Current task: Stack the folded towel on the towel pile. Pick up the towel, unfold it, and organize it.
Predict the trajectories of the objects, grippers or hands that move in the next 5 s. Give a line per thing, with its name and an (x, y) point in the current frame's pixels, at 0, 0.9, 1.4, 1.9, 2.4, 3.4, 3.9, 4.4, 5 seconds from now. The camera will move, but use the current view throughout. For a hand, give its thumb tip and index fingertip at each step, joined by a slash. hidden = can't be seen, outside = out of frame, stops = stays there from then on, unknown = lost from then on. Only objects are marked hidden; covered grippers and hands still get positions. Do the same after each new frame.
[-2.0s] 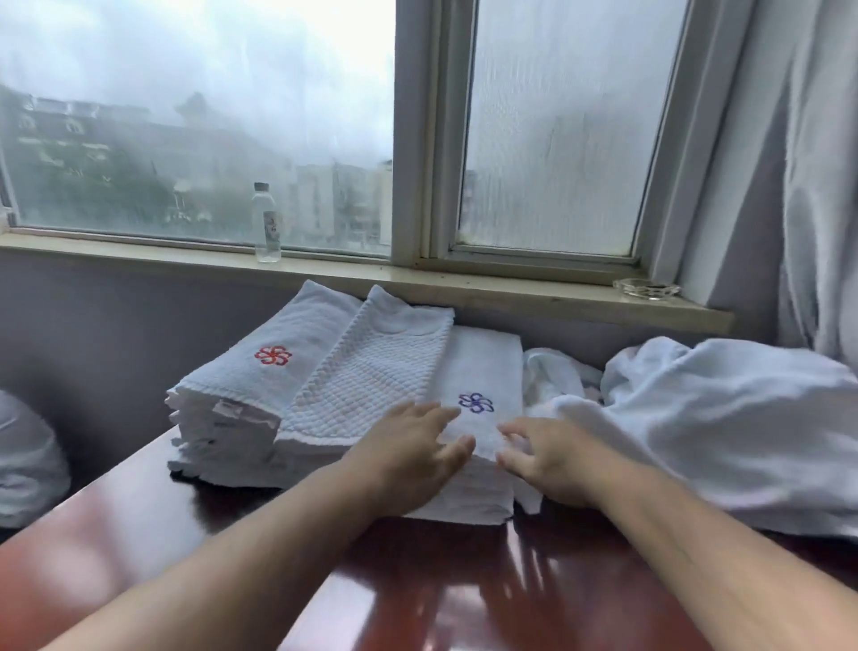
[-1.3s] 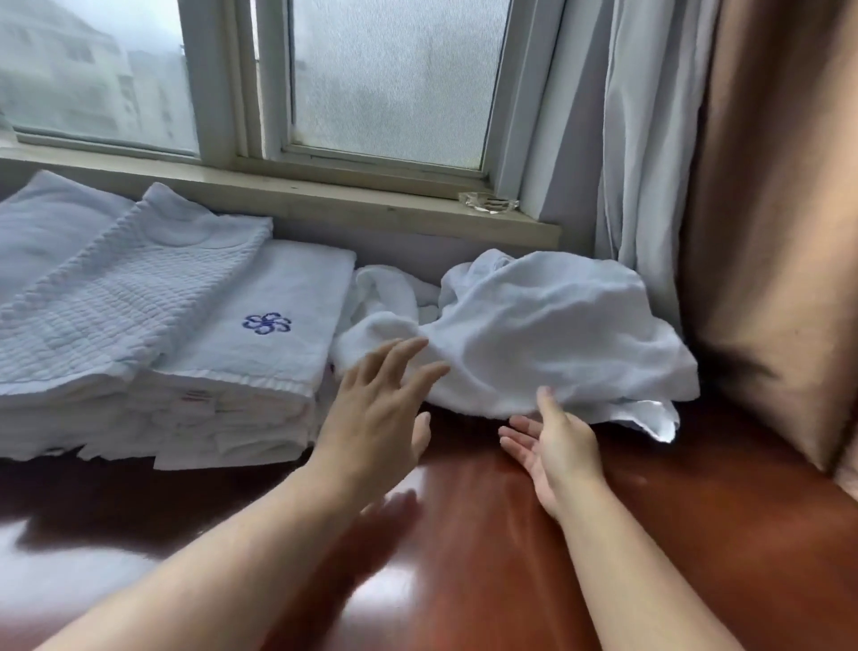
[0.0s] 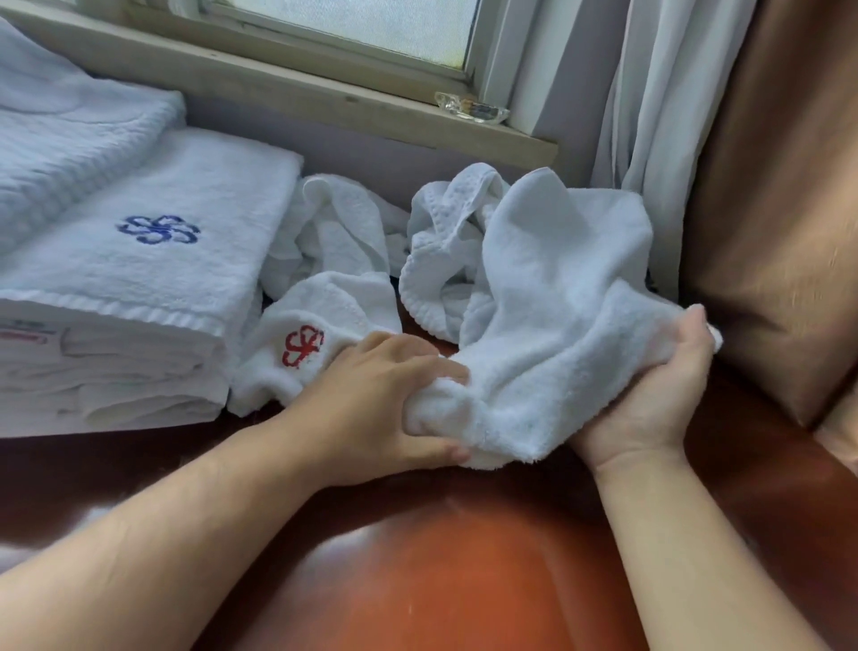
white towel with red flower logo: (536, 349) (496, 445) (492, 505) (466, 479) (495, 565) (400, 618) (442, 560) (372, 594) (346, 497)
left hand: (470, 454)/(473, 371) (519, 428)/(427, 443) (424, 619)/(394, 447) (300, 305)/(292, 347) (202, 457)/(207, 462) (193, 419)/(203, 322) (436, 521)/(388, 489) (496, 563)/(472, 450) (550, 598)/(525, 567)
right hand: (678, 305)/(579, 273) (753, 320)/(754, 337) (551, 425)/(559, 380) (450, 604)/(481, 596) (442, 508)/(442, 497) (413, 563)/(324, 533) (612, 454)/(614, 476) (662, 487)/(721, 452) (671, 528)/(694, 534)

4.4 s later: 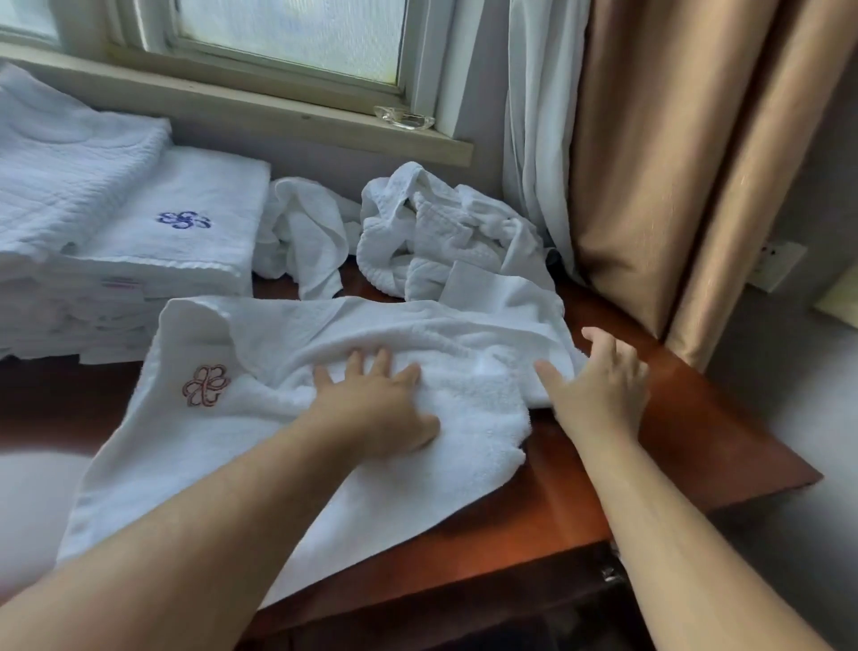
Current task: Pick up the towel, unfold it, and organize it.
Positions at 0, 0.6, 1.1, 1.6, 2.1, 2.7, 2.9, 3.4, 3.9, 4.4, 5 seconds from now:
white towel with red flower logo: (355, 463) (331, 385) (315, 374) (313, 381) (307, 385) (313, 386) (354, 405) (354, 383) (349, 393) (394, 411) (419, 469)
left hand: (431, 416)/(415, 360) (461, 424)/(446, 411) (414, 349)/(429, 352) (441, 404)/(430, 380) (438, 410)/(421, 356) (433, 389)/(413, 349) (423, 401)/(401, 342) (477, 415)/(469, 405) (475, 371)/(476, 388) (475, 363)/(454, 414) (478, 424)/(478, 374)
right hand: (538, 368)/(577, 343) (516, 363)/(549, 384) (496, 359)/(515, 369) (615, 268)/(584, 292) (513, 368)/(517, 369) (570, 340)/(551, 340) (616, 331)/(620, 351) (587, 338)/(603, 327) (597, 392)/(614, 408) (637, 352)/(659, 346) (554, 367)/(555, 354)

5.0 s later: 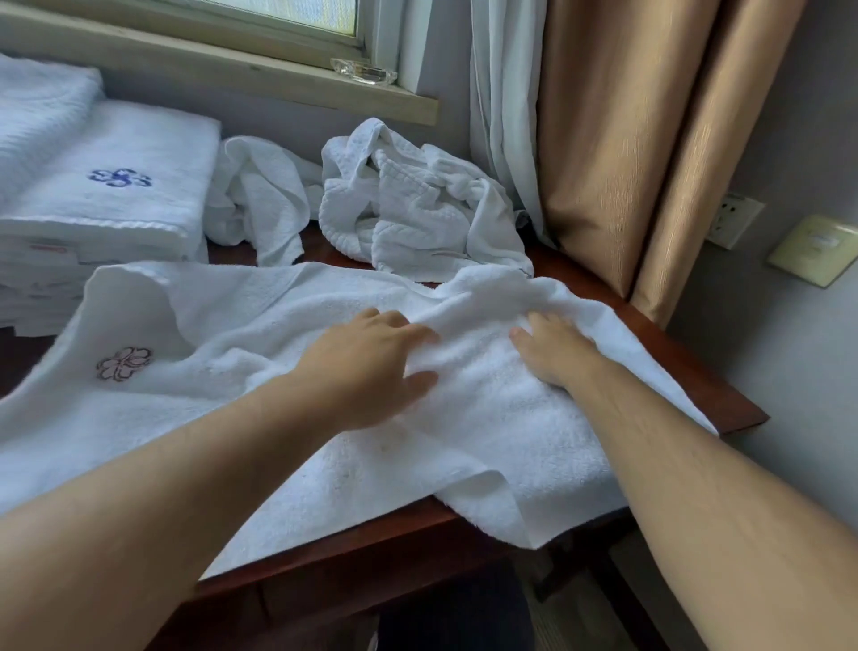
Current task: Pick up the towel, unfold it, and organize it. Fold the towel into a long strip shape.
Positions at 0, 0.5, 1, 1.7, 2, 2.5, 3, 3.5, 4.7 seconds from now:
white towel with red flower logo: (389, 430) (364, 416) (313, 445) (333, 424) (348, 425) (332, 441) (274, 457) (259, 459) (323, 450)
left hand: (442, 379)/(443, 332) (353, 353)/(360, 331) (285, 376)/(281, 368) (236, 319)/(229, 297) (248, 316)/(216, 311) (235, 304)/(210, 315) (108, 321)/(123, 286) outside/(32, 350) (205, 395)/(220, 325)
right hand: (520, 325)/(523, 314) (402, 314)/(428, 305) (346, 330)/(368, 306) (339, 331)/(355, 301) (398, 325)/(400, 326) (306, 342)/(309, 324) (247, 355)/(267, 323) (227, 385)/(244, 331) (409, 342)/(392, 354)

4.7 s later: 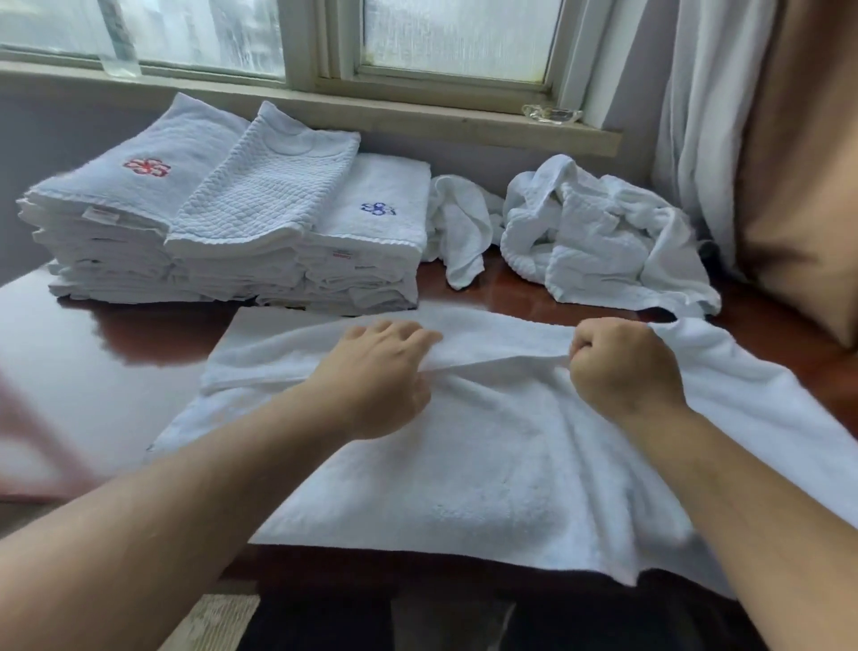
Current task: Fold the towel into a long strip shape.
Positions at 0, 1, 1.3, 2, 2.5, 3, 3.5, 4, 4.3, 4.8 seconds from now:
white towel with red flower logo: (509, 436) (495, 437) (502, 445) (523, 445) (528, 457) (533, 456) (504, 435) (493, 431) (500, 420) (491, 425)
left hand: (429, 373)/(440, 321) (562, 326)/(567, 329) (587, 361)/(574, 334) (551, 365)/(571, 375) (597, 402)/(580, 408) (599, 403)/(595, 402) (435, 379)/(451, 334) (284, 373)/(312, 357) (261, 373)/(294, 369) (235, 402)/(287, 353)
right hand: (596, 356)/(577, 366) (674, 323)/(688, 329) (744, 324)/(790, 355) (818, 373)/(830, 363) (852, 404)/outside (680, 360)/(731, 356) (603, 344)/(619, 347) (400, 385)/(389, 368) (397, 390)/(389, 388) (362, 427)/(358, 360)

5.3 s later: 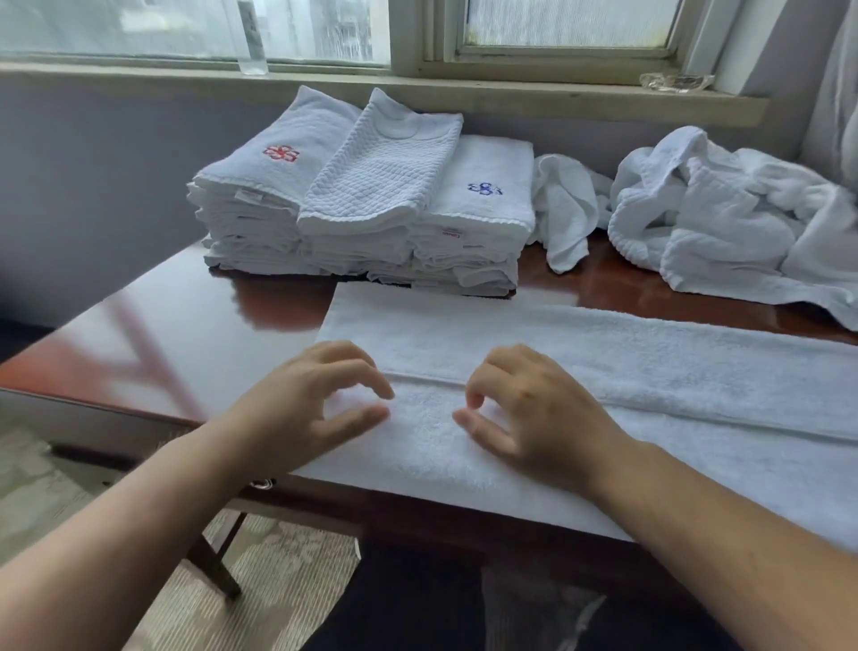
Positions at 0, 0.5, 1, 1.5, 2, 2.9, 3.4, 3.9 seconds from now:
white towel with red flower logo: (610, 423) (653, 427) (614, 363) (632, 367) (607, 368) (636, 377) (635, 375) (633, 369)
left hand: (389, 412)/(393, 397) (361, 426)/(379, 407) (401, 307)/(371, 309) (567, 343)/(566, 307) (697, 347)/(662, 348) (806, 351)/(748, 353) (760, 347)/(743, 340) (444, 321)/(440, 303)
right hand: (454, 417)/(472, 406) (505, 458)/(507, 444) (542, 312)/(563, 319) (655, 371)/(647, 340) outside outside outside (556, 340)/(557, 329)

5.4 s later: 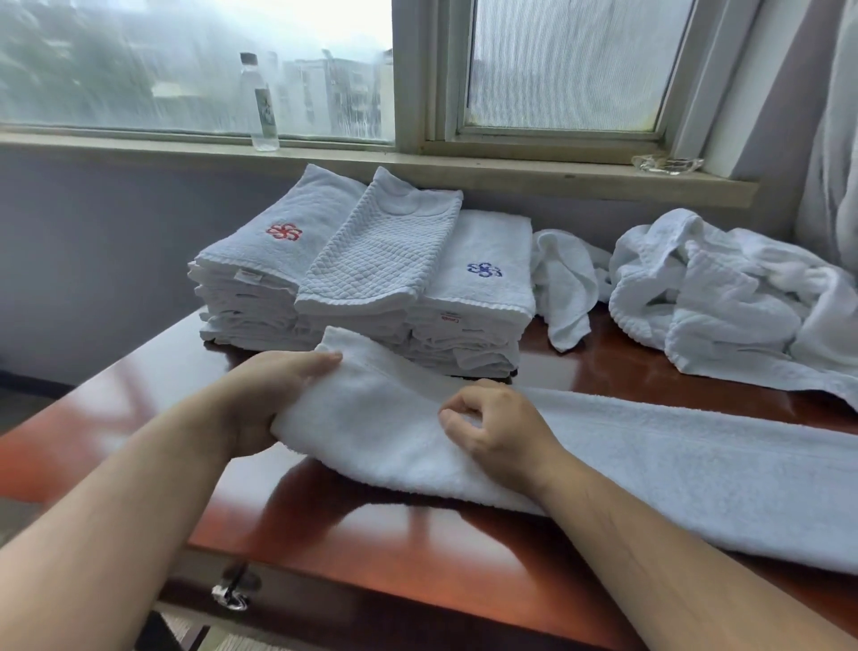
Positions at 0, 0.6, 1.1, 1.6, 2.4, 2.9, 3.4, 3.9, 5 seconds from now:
white towel with red flower logo: (590, 456) (755, 492) (732, 493) outside (857, 510) (856, 500) (747, 479) (494, 383) (501, 256)
left hand: (342, 361)/(352, 379) (761, 317)/(749, 332) (689, 381)/(696, 386) (836, 495)/(835, 449) (824, 499)/(829, 458) (732, 436)/(666, 447) (674, 398)/(648, 359) (414, 228)/(372, 156) (461, 236)/(455, 263)
right hand: (442, 411)/(440, 424) (787, 352)/(699, 389) (817, 448)/(814, 459) outside outside outside (701, 409)/(684, 341) (473, 260)/(468, 253) (506, 207)/(497, 215)

